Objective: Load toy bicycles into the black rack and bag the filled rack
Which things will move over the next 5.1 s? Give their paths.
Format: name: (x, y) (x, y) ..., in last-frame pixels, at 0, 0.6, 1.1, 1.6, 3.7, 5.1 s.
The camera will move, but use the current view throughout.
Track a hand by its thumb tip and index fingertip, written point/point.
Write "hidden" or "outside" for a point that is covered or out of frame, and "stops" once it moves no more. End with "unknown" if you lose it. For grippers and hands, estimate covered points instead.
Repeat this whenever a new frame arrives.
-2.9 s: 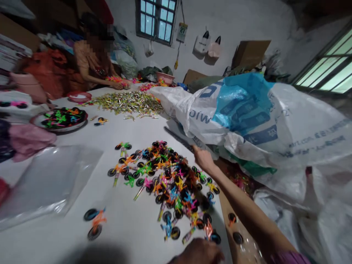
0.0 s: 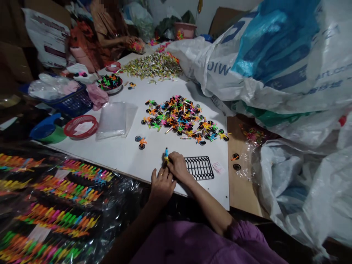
black plastic rack: (190, 169) (186, 165) (187, 162) (185, 164) (189, 177) (187, 162)
yellow and orange toy bicycle: hidden hidden (197, 141) (191, 158) hidden (171, 171)
left hand: (175, 180)/(173, 173) (174, 174)/(172, 165) (175, 173)/(172, 163) (171, 177)/(179, 166) (175, 202)/(177, 176) (168, 174)/(168, 165)
right hand: (170, 162)/(168, 161) (193, 135)/(191, 132) (200, 137)/(201, 136) (192, 157)/(192, 154) unknown

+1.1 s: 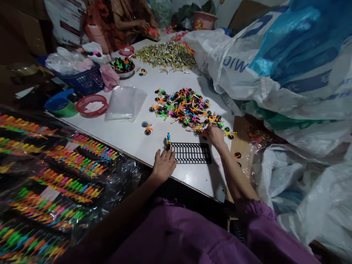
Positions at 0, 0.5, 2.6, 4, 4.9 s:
black plastic rack: (189, 153) (189, 153) (193, 163) (189, 153) (190, 156)
yellow and orange toy bicycle: (203, 133) (201, 148) hidden (185, 153) (182, 153)
left hand: (176, 161)/(175, 152) (175, 161)/(183, 154) (178, 182)/(181, 162) (170, 161)/(170, 153) (166, 161)/(168, 155)
right hand: (206, 131)/(206, 130) (195, 149)/(196, 146) unknown

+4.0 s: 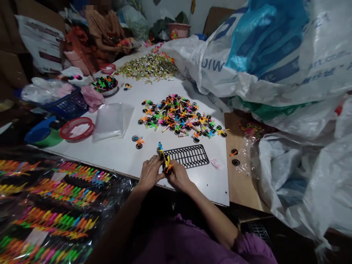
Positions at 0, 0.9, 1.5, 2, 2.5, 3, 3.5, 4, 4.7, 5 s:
black plastic rack: (185, 158) (186, 161) (185, 168) (186, 170) (187, 172) (189, 171) (190, 171) (186, 171) (187, 168) (186, 158)
blue and yellow toy bicycle: (161, 150) (161, 150) (161, 150) (165, 153) (169, 155) stops
yellow and orange toy bicycle: (167, 165) (166, 165) (174, 176) stops
green and yellow toy bicycle: hidden hidden (180, 130) (179, 149) (170, 155) (169, 156) (170, 155) (165, 161) (163, 159) (163, 147)
orange and yellow toy bicycle: hidden hidden hidden hidden hidden hidden hidden (168, 129) (170, 142) (178, 148)
left hand: (166, 170)/(166, 162) (163, 170)/(164, 164) (156, 168)/(157, 159) (165, 155)/(163, 144) (165, 157)/(164, 149) (166, 160)/(169, 160) (169, 163)/(171, 158) (167, 167)/(170, 169) (166, 164)/(166, 164) (165, 153)/(165, 153)
right hand: (169, 169)/(167, 169) (168, 168)/(166, 166) (184, 131)/(185, 130) (177, 152)/(177, 151) (172, 161)/(169, 158) (171, 162)/(170, 161) (171, 161)/(170, 160) (171, 140)/(168, 139) (173, 145)/(176, 145) (175, 158)/(177, 158)

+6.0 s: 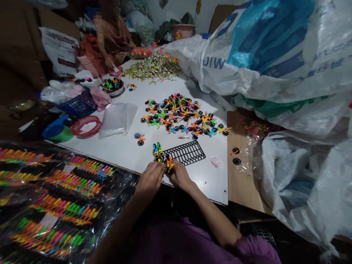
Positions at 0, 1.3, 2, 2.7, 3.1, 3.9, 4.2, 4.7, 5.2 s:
black plastic rack: (181, 156) (177, 161) (178, 163) (178, 164) (180, 164) (175, 166) (174, 165) (175, 164) (172, 156)
green and yellow toy bicycle: (159, 150) (159, 150) (154, 151) (152, 147) stops
orange and yellow toy bicycle: (169, 164) (156, 170) (156, 170) (156, 170) (156, 170) (156, 170) hidden hidden hidden
blue and orange toy bicycle: hidden (167, 122) (166, 140) (173, 151) (166, 149) (155, 146) stops
pink and green toy bicycle: hidden hidden hidden hidden hidden (159, 118) (157, 118) (160, 131) (167, 156)
orange toy bicycle: hidden hidden hidden hidden hidden hidden hidden (169, 125) (171, 150)
left hand: (164, 168)/(168, 165) (155, 176)/(160, 173) (162, 151)/(160, 148) (155, 154)/(153, 148) (161, 159)/(164, 154) (159, 156)/(163, 156) (156, 158)/(162, 157) (157, 157)/(159, 155) (150, 159)/(153, 155)
right hand: (171, 169)/(167, 167) (173, 121)/(173, 122) (168, 150)/(170, 148) (170, 156)/(172, 154) (168, 158)/(165, 158) (166, 147)/(162, 146) (158, 128)/(157, 129) (164, 135)/(166, 135) (166, 160)/(165, 160)

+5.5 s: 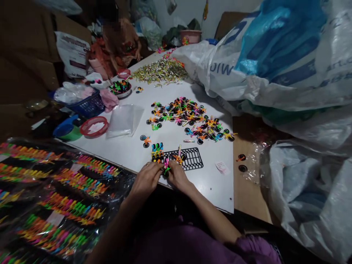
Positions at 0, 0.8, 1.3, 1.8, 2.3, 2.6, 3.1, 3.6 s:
black plastic rack: (178, 161) (178, 165) (179, 165) (180, 165) (180, 166) (181, 168) (181, 167) (181, 161)
orange toy bicycle: (179, 158) (179, 158) (175, 151) (168, 154) (165, 152) (168, 152) (167, 152) (168, 148)
blue and pink toy bicycle: hidden hidden hidden hidden (192, 130) (192, 130) (188, 127) (178, 164)
left hand: (162, 169)/(166, 165) (163, 175)/(165, 173) (164, 156)/(167, 155) (167, 159)/(168, 153) (166, 159)/(170, 157) (163, 163)/(170, 158) (163, 161)/(169, 156) (162, 156)/(168, 152)
right hand: (170, 170)/(165, 168) (181, 152)/(180, 153) (172, 159)/(168, 156) (172, 162)/(166, 157) (167, 162)/(165, 161) (181, 146)/(178, 144) (194, 124)/(193, 125) (173, 171)/(173, 170)

